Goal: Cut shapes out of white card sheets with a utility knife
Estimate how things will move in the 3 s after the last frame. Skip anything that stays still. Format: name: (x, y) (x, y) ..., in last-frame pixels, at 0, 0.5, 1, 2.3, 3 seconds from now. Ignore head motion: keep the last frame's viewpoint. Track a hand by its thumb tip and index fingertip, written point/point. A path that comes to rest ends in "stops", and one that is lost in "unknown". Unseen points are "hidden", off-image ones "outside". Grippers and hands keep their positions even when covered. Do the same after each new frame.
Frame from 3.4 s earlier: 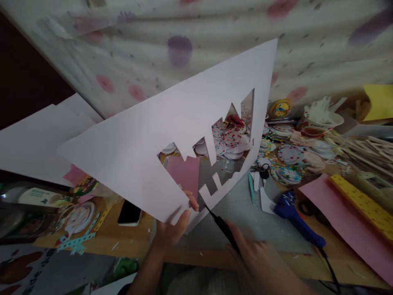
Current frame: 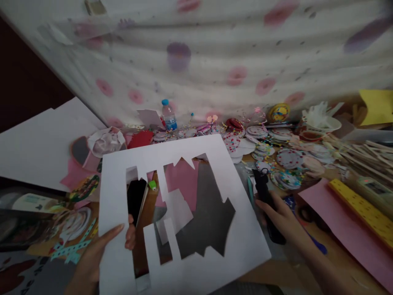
large white card sheet with cut-outs: (175, 215) (164, 218) (187, 226) (154, 202) (179, 165)
black utility knife: (268, 206) (237, 212) stops
left hand: (127, 229)/(126, 225) (102, 244)/(105, 240) (127, 225)/(132, 234) (93, 201)/(100, 208) (193, 239)/(195, 210)
right hand: (255, 199)/(256, 199) (232, 198)/(230, 188) (247, 206)/(229, 203) (244, 188)/(237, 184) (247, 187)/(246, 182)

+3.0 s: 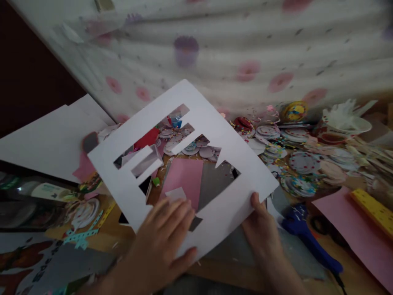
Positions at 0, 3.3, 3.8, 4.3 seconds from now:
large white card sheet with cut-outs: (181, 164) (223, 131) (177, 141) (157, 142)
black utility knife: (235, 174) (304, 210) (285, 199) (212, 254)
left hand: (191, 241)/(195, 211) (139, 186)/(167, 174) (84, 205)/(118, 184) (113, 197)/(143, 173)
right hand: (253, 191)/(252, 185) (287, 200)/(297, 197) (260, 201)/(271, 201) (210, 262)/(203, 248)

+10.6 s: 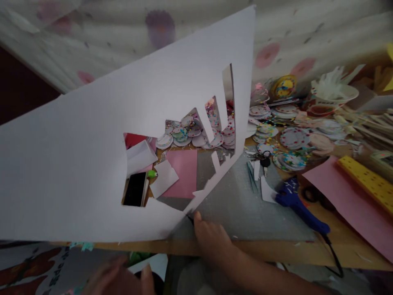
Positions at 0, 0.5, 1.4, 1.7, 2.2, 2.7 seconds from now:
large white card sheet with cut-outs: (160, 127) (161, 128) (161, 143) (168, 151) (158, 147) (208, 143)
black utility knife: (192, 220) (192, 220) (197, 217) (200, 219) (223, 219) (252, 216)
right hand: (204, 232)/(194, 217) (205, 233)/(194, 215) (201, 222)/(195, 216) (203, 224)/(198, 216) (218, 218)/(215, 210) (212, 218)/(215, 221)

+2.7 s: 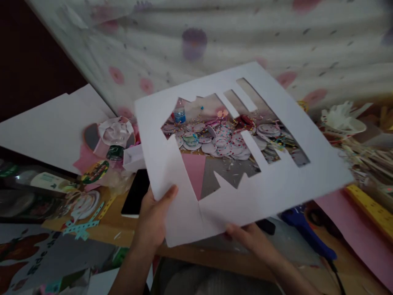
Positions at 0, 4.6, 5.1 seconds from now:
large white card sheet with cut-outs: (227, 147) hidden (157, 146)
black utility knife: (264, 225) (269, 217) (234, 212)
right hand: (223, 221)/(223, 226) (269, 221)/(266, 210) (234, 216)/(231, 212)

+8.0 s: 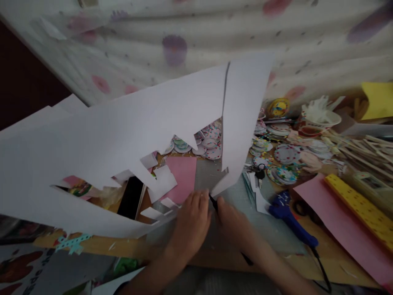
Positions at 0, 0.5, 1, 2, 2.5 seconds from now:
large white card sheet with cut-outs: (150, 147) (148, 148) (145, 148) (152, 151) (199, 191)
left hand: (203, 211)/(206, 199) (196, 200)/(200, 201) (197, 200)/(201, 202) (198, 202)/(202, 203) (198, 204)/(200, 204)

